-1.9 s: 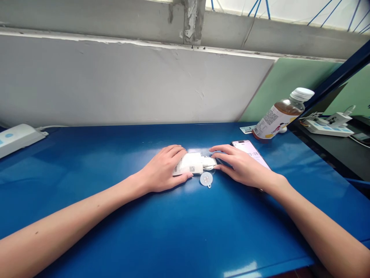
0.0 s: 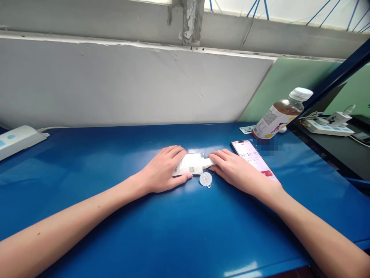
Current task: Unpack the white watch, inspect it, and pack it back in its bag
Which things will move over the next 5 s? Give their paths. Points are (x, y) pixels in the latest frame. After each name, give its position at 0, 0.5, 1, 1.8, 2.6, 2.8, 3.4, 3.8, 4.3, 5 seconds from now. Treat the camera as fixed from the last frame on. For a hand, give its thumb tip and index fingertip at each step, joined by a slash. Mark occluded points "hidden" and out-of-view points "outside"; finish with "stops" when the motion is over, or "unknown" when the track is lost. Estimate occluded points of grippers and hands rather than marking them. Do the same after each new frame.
white wristwatch: (209, 162) (217, 147) (212, 156) (195, 131) (191, 145) (191, 146) (193, 146) (202, 140) (188, 141) (193, 141)
left hand: (191, 176)/(190, 157) (191, 176)/(190, 156) (190, 169)/(190, 140) (196, 150)/(203, 171) (202, 156)/(207, 174) (199, 157)/(206, 170) (197, 163)/(212, 176) (207, 172)/(220, 188) (202, 164)/(205, 162) (202, 159)/(208, 174)
right hand: (211, 167)/(209, 166) (222, 156)/(215, 148) (215, 162)/(214, 136) (179, 130)/(193, 139) (185, 125)/(167, 134) (183, 129)/(167, 134) (188, 120)/(166, 130) (203, 108)/(178, 118) (187, 121)/(176, 121) (187, 122)/(173, 123)

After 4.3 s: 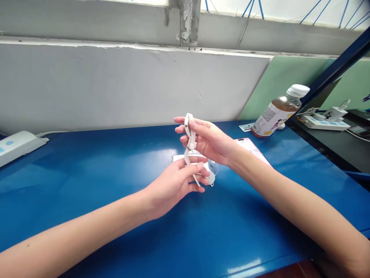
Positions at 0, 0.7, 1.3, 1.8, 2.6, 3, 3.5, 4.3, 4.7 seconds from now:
white wristwatch: (190, 141) (195, 140) (195, 146) (196, 144) (198, 144) (209, 129) (200, 138) (192, 146) (197, 145)
left hand: (205, 162)/(208, 160) (205, 157)/(211, 172) (210, 161)/(214, 169) (209, 163)/(214, 170) (211, 162)/(219, 176) (217, 177)/(226, 181) (205, 153)/(207, 148) (204, 152)/(209, 160) (206, 155)/(211, 166)
right hand: (188, 120)/(178, 120) (188, 121)/(175, 123) (186, 126)/(174, 131) (187, 125)/(174, 127) (194, 121)/(178, 126) (212, 106)/(196, 107) (193, 120)/(189, 127) (185, 130)/(176, 129) (189, 122)/(179, 123)

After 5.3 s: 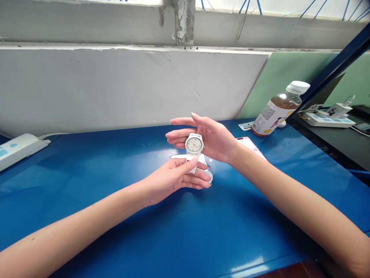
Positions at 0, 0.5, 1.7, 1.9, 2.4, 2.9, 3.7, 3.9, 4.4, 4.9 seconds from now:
white wristwatch: (194, 148) (194, 148) (202, 166) (201, 167) (207, 162) (215, 159) (207, 163) (204, 164) (203, 165) (198, 164)
left hand: (201, 159)/(208, 170) (201, 157)/(208, 169) (197, 171)/(200, 170) (196, 174)/(197, 167) (196, 176)/(193, 155) (192, 175)/(193, 154) (194, 176)/(193, 155) stops
right hand: (190, 114)/(172, 123) (187, 119)/(172, 125) (210, 171)/(199, 161) (213, 173)/(203, 164) (217, 168)/(208, 160) (227, 165)/(218, 160) (216, 170)/(209, 167) (215, 174)/(206, 168) (213, 175)/(207, 168) (209, 185)/(201, 167)

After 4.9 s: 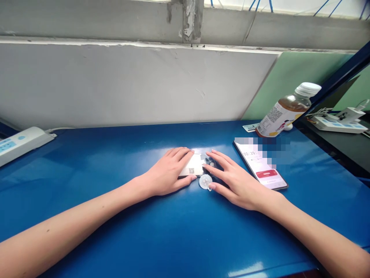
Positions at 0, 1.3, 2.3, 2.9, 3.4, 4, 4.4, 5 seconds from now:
white wristwatch: (200, 164) (203, 165) (203, 165) (205, 170) (206, 171) (203, 172) (204, 172) (206, 173)
clear plastic bag with white card and round tag: (194, 164) (195, 164) (195, 165) (199, 170) stops
left hand: (196, 177)/(196, 154) (196, 178)/(197, 154) (196, 178)/(198, 154) (199, 184)/(200, 160) (202, 189)/(200, 161) (201, 189)/(199, 161) (202, 189)/(201, 161) (204, 188)/(202, 162)
right hand: (210, 186)/(202, 167) (214, 178)/(206, 165) (216, 176)/(206, 164) (213, 178)/(206, 169) (219, 167)/(213, 159) (211, 183)/(204, 172) (205, 194)/(205, 174) (219, 171)/(205, 165)

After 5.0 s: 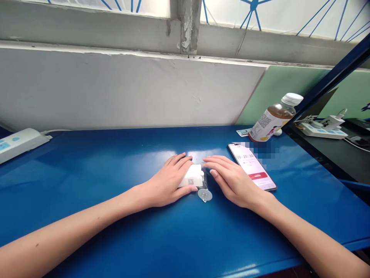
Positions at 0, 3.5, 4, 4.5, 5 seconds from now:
white wristwatch: (201, 175) (193, 177) (193, 177) (193, 177) (196, 171)
right hand: (213, 173)/(200, 168) (205, 179)/(199, 163) (204, 182)/(200, 162) (194, 206)/(195, 164) (200, 195)/(198, 161)

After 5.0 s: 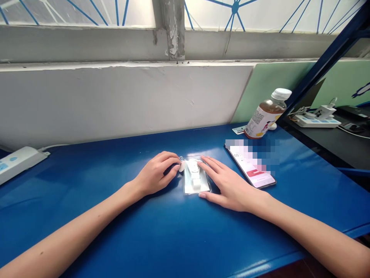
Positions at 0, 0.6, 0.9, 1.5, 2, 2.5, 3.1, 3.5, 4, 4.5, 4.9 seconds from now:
left hand: (177, 166)/(182, 165) (181, 171)/(183, 163) (183, 177)/(185, 158) (186, 185)/(186, 158) (186, 188)/(187, 157) (186, 195)/(190, 158) (181, 176)/(187, 158) (184, 176)/(185, 160) (184, 176)/(186, 162) (185, 192)/(187, 162) (185, 184)/(187, 161)
right hand: (201, 197)/(196, 164) (202, 193)/(197, 161) (204, 193)/(197, 162) (206, 186)/(201, 158) (207, 185)/(201, 160) (206, 185)/(203, 155) (212, 172)/(208, 154) (215, 167)/(209, 155) (212, 173)/(203, 156) (209, 189)/(202, 160) (209, 182)/(202, 162)

